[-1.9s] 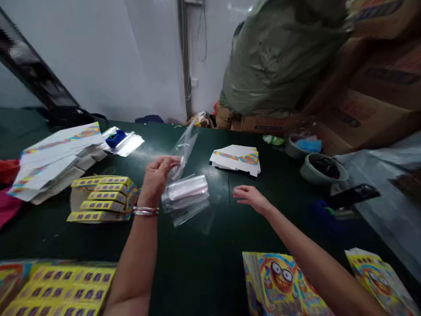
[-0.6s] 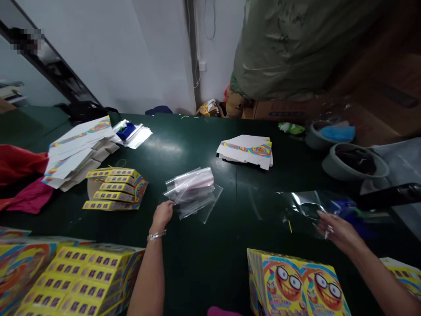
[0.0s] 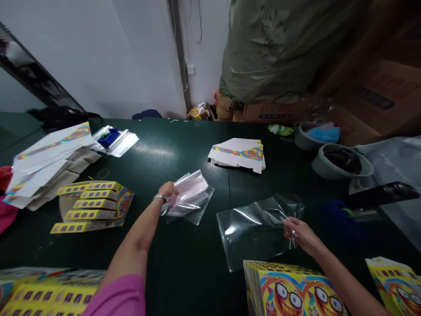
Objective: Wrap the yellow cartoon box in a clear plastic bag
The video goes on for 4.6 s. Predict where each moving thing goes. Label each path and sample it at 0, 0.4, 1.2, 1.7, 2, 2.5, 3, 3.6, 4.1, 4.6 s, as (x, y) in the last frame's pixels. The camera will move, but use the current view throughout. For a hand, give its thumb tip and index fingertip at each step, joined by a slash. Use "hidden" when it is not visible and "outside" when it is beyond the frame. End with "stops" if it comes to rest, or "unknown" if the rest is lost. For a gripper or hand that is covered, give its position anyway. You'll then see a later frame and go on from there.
clear plastic bag: (258, 228) (262, 230) (313, 220) (290, 217) (289, 222) (292, 211) (314, 232) (356, 261) (369, 268) (319, 235)
stack of clear plastic bags: (188, 196) (182, 201) (186, 208) stops
left hand: (178, 188)/(175, 184) (184, 205)/(181, 200) (257, 205)/(256, 201) (272, 212)/(262, 204) (267, 215)/(264, 210) (263, 202)/(260, 199) (311, 279)/(318, 258) (357, 291)/(355, 282) (394, 268)/(361, 247) (291, 211)/(283, 200)
right hand: (279, 220)/(288, 227) (280, 225)/(288, 229) (330, 253)/(316, 240) (312, 226)/(305, 227) (316, 245)/(314, 236) (320, 244)/(315, 240) (314, 240)/(313, 245) (376, 267)/(355, 262) (392, 256)/(384, 208) (355, 236)/(339, 227)

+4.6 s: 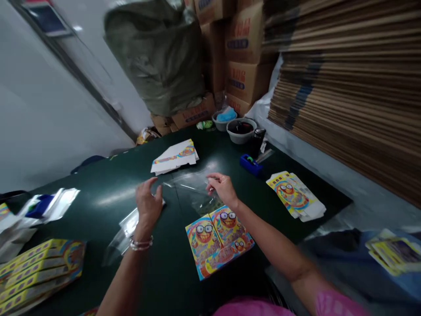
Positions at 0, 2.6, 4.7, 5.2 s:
clear plastic bag: (191, 188) (203, 195) (215, 226) (215, 224)
left hand: (169, 183)/(166, 179) (166, 304)/(167, 302) (202, 264)/(198, 258) (204, 259)/(197, 252)
right hand: (207, 177)/(204, 177) (208, 181)/(210, 181) (247, 232)/(247, 231) (248, 233)/(248, 226)

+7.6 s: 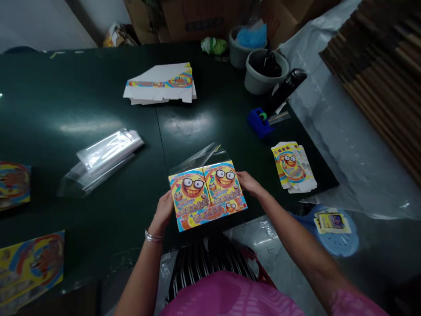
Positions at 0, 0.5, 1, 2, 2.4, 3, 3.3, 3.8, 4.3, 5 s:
clear plastic bag: (199, 162) (194, 160) (189, 142) (167, 175) (177, 176) (189, 179) (187, 187) (175, 191) stops
right hand: (229, 175)/(231, 181) (212, 134)/(211, 151) (195, 123)/(192, 117) (164, 139)/(157, 128) (169, 146)/(164, 140) (168, 143)/(170, 147) (177, 150)/(173, 151) (172, 150)/(173, 154) stops

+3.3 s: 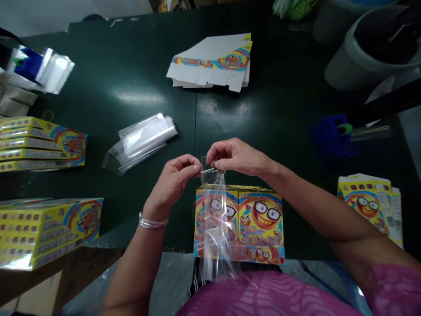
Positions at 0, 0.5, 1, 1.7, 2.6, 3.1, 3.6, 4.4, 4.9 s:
clear plastic bag: (218, 224) (202, 223) (203, 224) (201, 224) (202, 224) (202, 224) (198, 225) stops
left hand: (203, 166)/(201, 168) (197, 167)/(201, 167) (204, 168)/(209, 168) (205, 168)/(208, 168) (206, 170)/(210, 170) (193, 165)/(197, 167) (205, 172)/(207, 172) (199, 173)/(204, 171) (204, 170)/(210, 171)
right hand: (214, 166)/(209, 166) (207, 162)/(207, 168) (213, 168)/(207, 175) (212, 167)/(207, 174) (214, 168)/(206, 174) (212, 169)/(207, 175) (210, 170)/(204, 175) (210, 167)/(209, 174) (209, 168)/(208, 176)

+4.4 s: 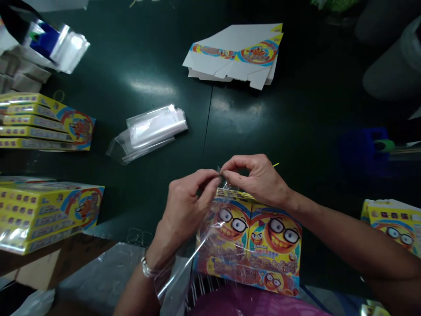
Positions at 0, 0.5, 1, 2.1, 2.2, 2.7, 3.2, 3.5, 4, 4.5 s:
clear plastic bag: (205, 241) (204, 241) (203, 239) (202, 242) (202, 241) (205, 237) (203, 237) (203, 239) (194, 240) (195, 238)
left hand: (211, 177)/(216, 176) (216, 175)/(223, 176) (206, 173)/(208, 172) (217, 174)/(222, 176) (215, 174)/(221, 176) (200, 163)/(204, 164) (217, 171)/(222, 175) (208, 167)/(213, 170) (210, 172)/(206, 177) (192, 174)/(194, 173)
right hand: (224, 172)/(222, 180) (222, 173)/(220, 182) (224, 173)/(220, 179) (223, 172)/(218, 177) (223, 172)/(220, 179) (226, 167)/(225, 174) (224, 171)/(220, 176) (224, 172)/(222, 179) (215, 166)/(217, 166) (209, 168)/(207, 173)

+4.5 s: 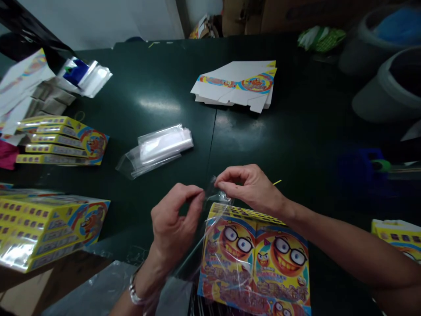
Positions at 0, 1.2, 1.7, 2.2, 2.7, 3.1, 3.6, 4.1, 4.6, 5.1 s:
clear plastic bag: (205, 255) (204, 263) (204, 258) (203, 259) (206, 256) (203, 263) (204, 260) (203, 261) (210, 258) (211, 258)
left hand: (201, 191)/(204, 190) (211, 192)/(216, 193) (197, 184)/(202, 188) (210, 191)/(216, 194) (175, 184)/(177, 184) (211, 199)/(207, 192) (202, 188)/(205, 194) (202, 199)/(206, 202) (214, 198)/(212, 196) (210, 196)/(213, 201)
right hand: (218, 186)/(216, 191) (218, 191)/(212, 199) (219, 190)/(217, 198) (219, 191)/(216, 200) (220, 185)/(219, 194) (213, 190)/(213, 197) (215, 192)/(216, 202) (214, 189)/(214, 196) (211, 186)/(215, 194) (205, 190)/(218, 200)

